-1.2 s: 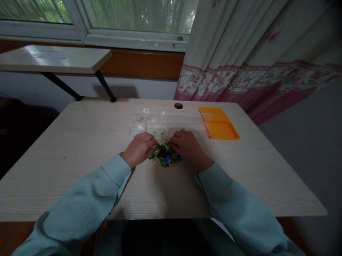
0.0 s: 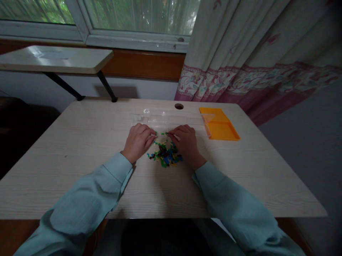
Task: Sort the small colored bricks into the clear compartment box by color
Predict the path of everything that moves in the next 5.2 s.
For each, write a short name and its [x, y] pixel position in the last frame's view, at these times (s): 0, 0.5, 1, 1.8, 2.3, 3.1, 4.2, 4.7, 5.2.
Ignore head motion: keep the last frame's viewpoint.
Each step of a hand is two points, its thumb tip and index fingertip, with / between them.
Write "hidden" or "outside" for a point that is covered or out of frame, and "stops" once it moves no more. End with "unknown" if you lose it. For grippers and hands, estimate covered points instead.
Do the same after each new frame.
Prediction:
small green brick: hidden hidden hidden hidden hidden hidden [166, 138] [163, 130] [164, 131]
left hand: [156, 137]/[155, 135] [153, 131]/[154, 129] [154, 132]/[154, 130] [158, 146]/[159, 143] [159, 146]/[160, 143] [158, 145]/[158, 142] [159, 146]/[157, 143] [157, 136]/[156, 134] [153, 129]/[152, 128]
right hand: [169, 134]/[169, 134] [167, 133]/[166, 131] [168, 133]/[166, 132] [167, 147]/[166, 147] [168, 149]/[166, 147] [168, 148]/[167, 147] [169, 140]/[168, 140] [168, 132]/[167, 132] [167, 133]/[165, 133]

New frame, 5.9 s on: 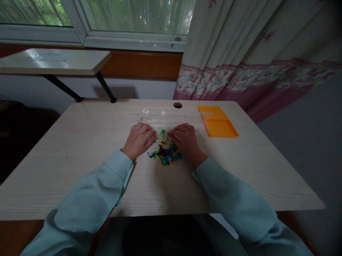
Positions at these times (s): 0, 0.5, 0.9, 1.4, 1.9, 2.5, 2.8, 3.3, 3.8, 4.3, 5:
left hand: [157, 138]/[155, 136] [155, 142]/[155, 139] [156, 144]/[155, 140] [156, 143]/[154, 142] [155, 135]/[154, 134] [152, 128]/[151, 128] [152, 128]/[152, 126] [158, 144]/[157, 144] [162, 166]/[160, 152] [163, 152]/[159, 147] [158, 155]/[154, 148]
right hand: [169, 135]/[168, 134] [168, 144]/[167, 143] [167, 144]/[167, 144] [167, 142]/[168, 142] [168, 131]/[168, 131] [167, 131]/[166, 131] [167, 131]/[166, 131] [169, 137]/[168, 137] [174, 146]/[172, 144] [170, 150]/[166, 148] [169, 146]/[165, 146]

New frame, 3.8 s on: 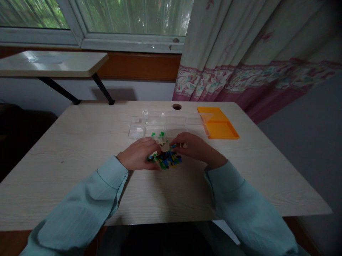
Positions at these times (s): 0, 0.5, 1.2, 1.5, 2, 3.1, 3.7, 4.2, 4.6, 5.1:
pile of small colored bricks: [167, 159] [166, 152] [164, 151] [167, 149] stops
left hand: [161, 170]/[159, 156] [162, 155]/[158, 151] [157, 159]/[153, 151] [156, 157]/[154, 151] [155, 152]/[155, 151] [154, 142]/[152, 141] [148, 134]/[148, 134] [147, 132]/[148, 131] [151, 141]/[153, 138] [152, 150]/[152, 150]
right hand: [174, 149]/[171, 147] [169, 153]/[165, 151] [168, 149]/[164, 149] [164, 155]/[161, 154] [163, 154]/[161, 152] [161, 153]/[161, 151] [164, 140]/[164, 139] [165, 135]/[164, 134] [168, 134]/[167, 133] [167, 138]/[165, 137]

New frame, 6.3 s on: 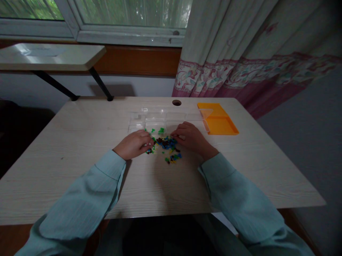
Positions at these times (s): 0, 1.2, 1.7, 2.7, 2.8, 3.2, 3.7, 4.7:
left hand: [152, 146]/[152, 147] [155, 146]/[156, 146] [157, 147]/[157, 147] [150, 131]/[148, 131] [148, 129]/[146, 129] [146, 127]/[146, 126] [151, 137]/[154, 137] [154, 146]/[157, 142]
right hand: [174, 136]/[172, 137] [177, 139]/[175, 140] [177, 134]/[176, 136] [167, 129]/[166, 128] stops

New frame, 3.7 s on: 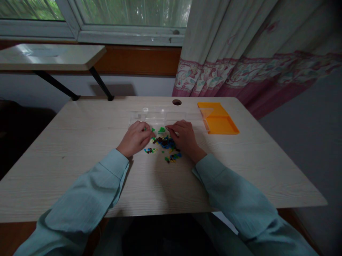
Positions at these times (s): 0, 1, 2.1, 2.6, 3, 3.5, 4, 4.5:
left hand: [151, 137]/[154, 136] [154, 145]/[157, 141] [154, 138]/[151, 135] [147, 129]/[145, 128] [147, 128]/[145, 126] [148, 128]/[146, 125] [148, 128]/[148, 127] [156, 140]/[152, 136]
right hand: [168, 129]/[166, 129] [169, 129]/[167, 129] [178, 136]/[177, 138] [178, 134]/[176, 135] [167, 128]/[166, 129] [167, 128]/[166, 128] stops

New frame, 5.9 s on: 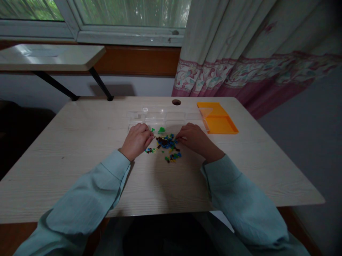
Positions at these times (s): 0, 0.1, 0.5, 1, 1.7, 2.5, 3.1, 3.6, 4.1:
left hand: [153, 137]/[152, 137] [153, 137]/[152, 137] [153, 136]/[151, 137] [153, 140]/[152, 137] [154, 137]/[152, 138] [145, 127]/[146, 126] [153, 153]/[150, 148] [156, 143]/[153, 141] [152, 141]/[151, 141]
right hand: [178, 139]/[176, 139] [178, 138]/[177, 140] [178, 137]/[177, 138] [166, 132]/[165, 131] [167, 129]/[166, 129] [167, 130]/[166, 130] [173, 155]/[166, 142] [171, 149]/[168, 147] [169, 154]/[170, 159]

